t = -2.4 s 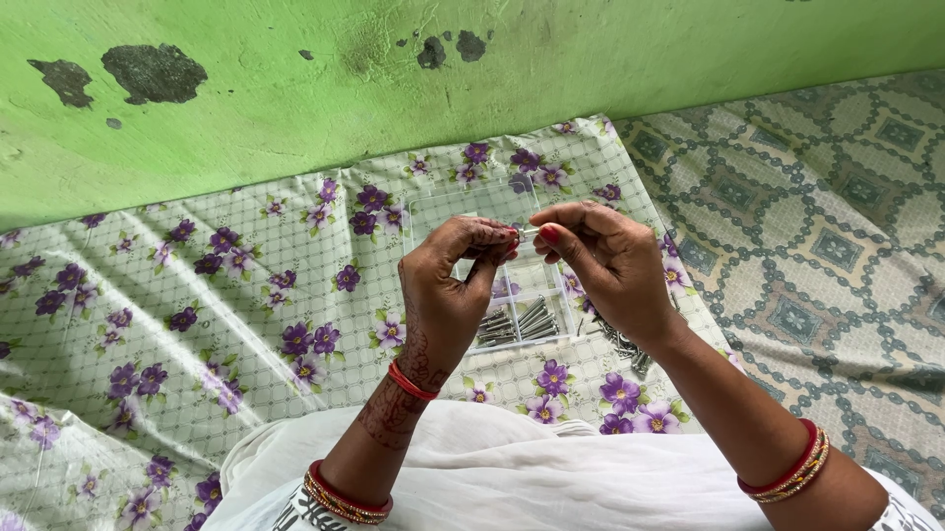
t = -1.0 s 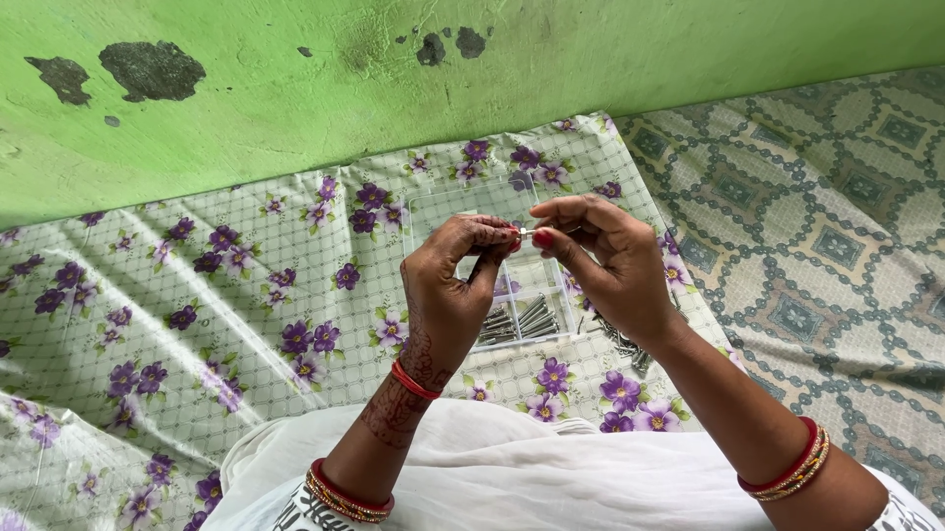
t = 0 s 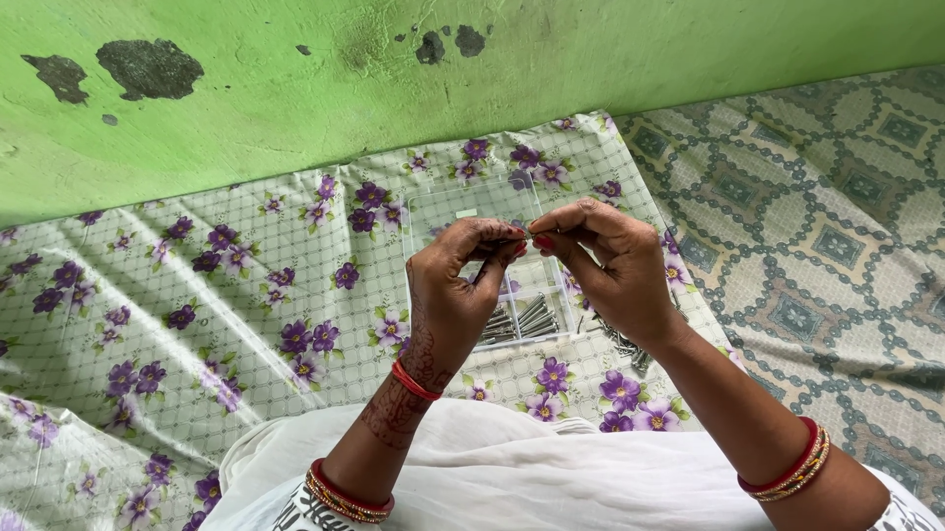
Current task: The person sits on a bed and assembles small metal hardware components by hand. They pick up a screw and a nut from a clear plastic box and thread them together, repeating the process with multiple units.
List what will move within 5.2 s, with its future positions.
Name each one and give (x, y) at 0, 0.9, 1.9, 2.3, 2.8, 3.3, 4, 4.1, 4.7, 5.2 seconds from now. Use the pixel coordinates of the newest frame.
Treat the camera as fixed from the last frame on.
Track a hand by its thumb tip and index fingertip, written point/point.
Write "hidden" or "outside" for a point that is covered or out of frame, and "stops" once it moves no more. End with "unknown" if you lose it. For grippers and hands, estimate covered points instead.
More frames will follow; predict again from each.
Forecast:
right hand: (552, 242)/(540, 229) (550, 242)/(538, 228) (550, 243)/(540, 228) (552, 238)/(540, 221) (552, 243)/(540, 228) (553, 231)/(541, 217) (557, 231)/(544, 216) (556, 233)/(544, 219) (557, 233)/(543, 218) (560, 231)/(547, 211)

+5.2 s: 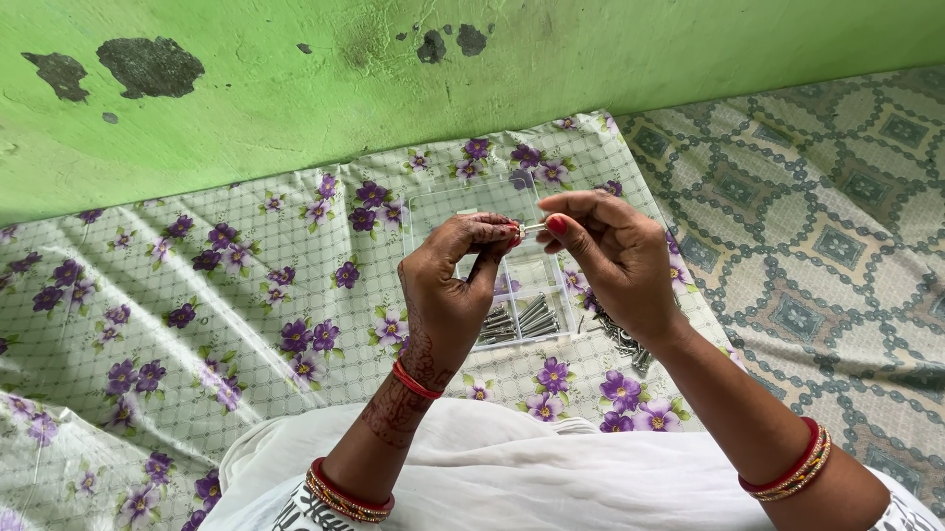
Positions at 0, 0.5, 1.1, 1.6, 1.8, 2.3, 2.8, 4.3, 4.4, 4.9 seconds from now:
long silver screw: (534, 227) (532, 228) (528, 233) (526, 237) (528, 235) (526, 237) (528, 233) (518, 238) stops
left hand: (506, 240)/(511, 230) (503, 242)/(510, 226) (503, 246)/(513, 231) (507, 247)/(518, 235) (506, 247)/(516, 234) (504, 248)/(514, 233) (508, 246)/(516, 233) (524, 247)/(521, 231) stops
right hand: (560, 229)/(547, 209) (554, 236)/(545, 219) (546, 239)/(533, 228) (550, 247)/(538, 232) (547, 243)/(533, 227) (550, 247)/(536, 230) (546, 243)/(535, 229) (552, 244)/(542, 234) stops

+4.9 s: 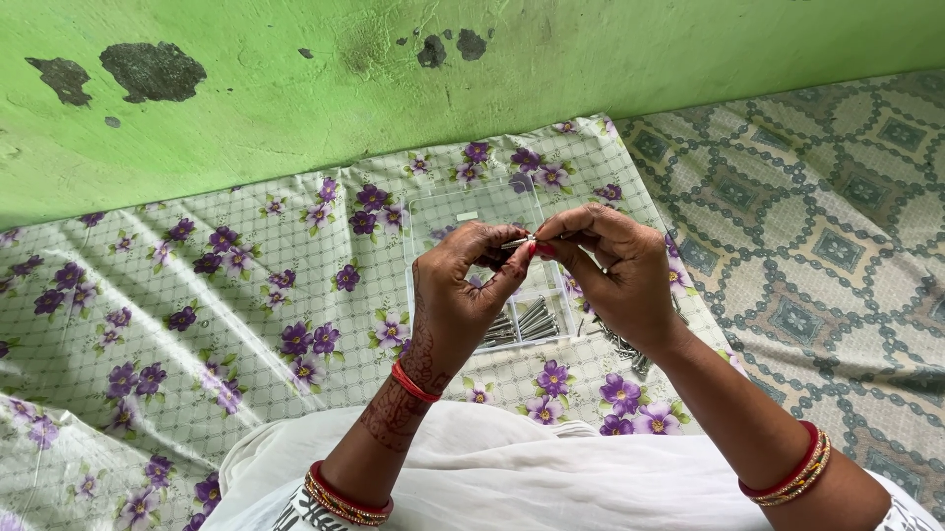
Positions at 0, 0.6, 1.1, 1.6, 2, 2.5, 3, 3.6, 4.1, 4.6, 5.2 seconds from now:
long silver screw: (518, 242) (519, 240) (518, 239) (520, 238) (521, 238) (523, 235) (523, 235) (526, 236) (539, 235) stops

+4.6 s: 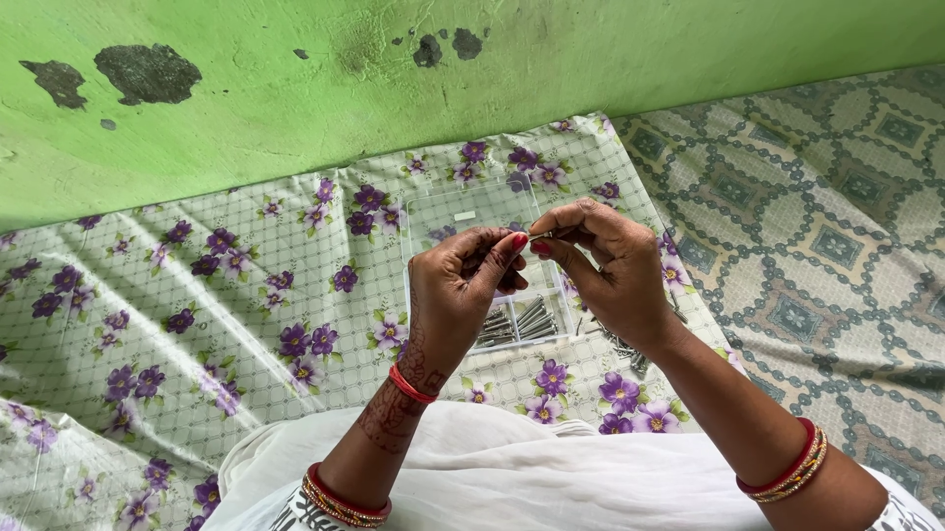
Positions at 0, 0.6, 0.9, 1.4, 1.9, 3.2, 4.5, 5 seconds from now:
right hand: (550, 246)/(541, 228) (540, 248)/(536, 232) (534, 254)/(529, 239) (540, 248)/(538, 235) (546, 249)/(539, 235) (538, 252)/(538, 238) (537, 253)/(533, 241) (529, 264)/(528, 246)

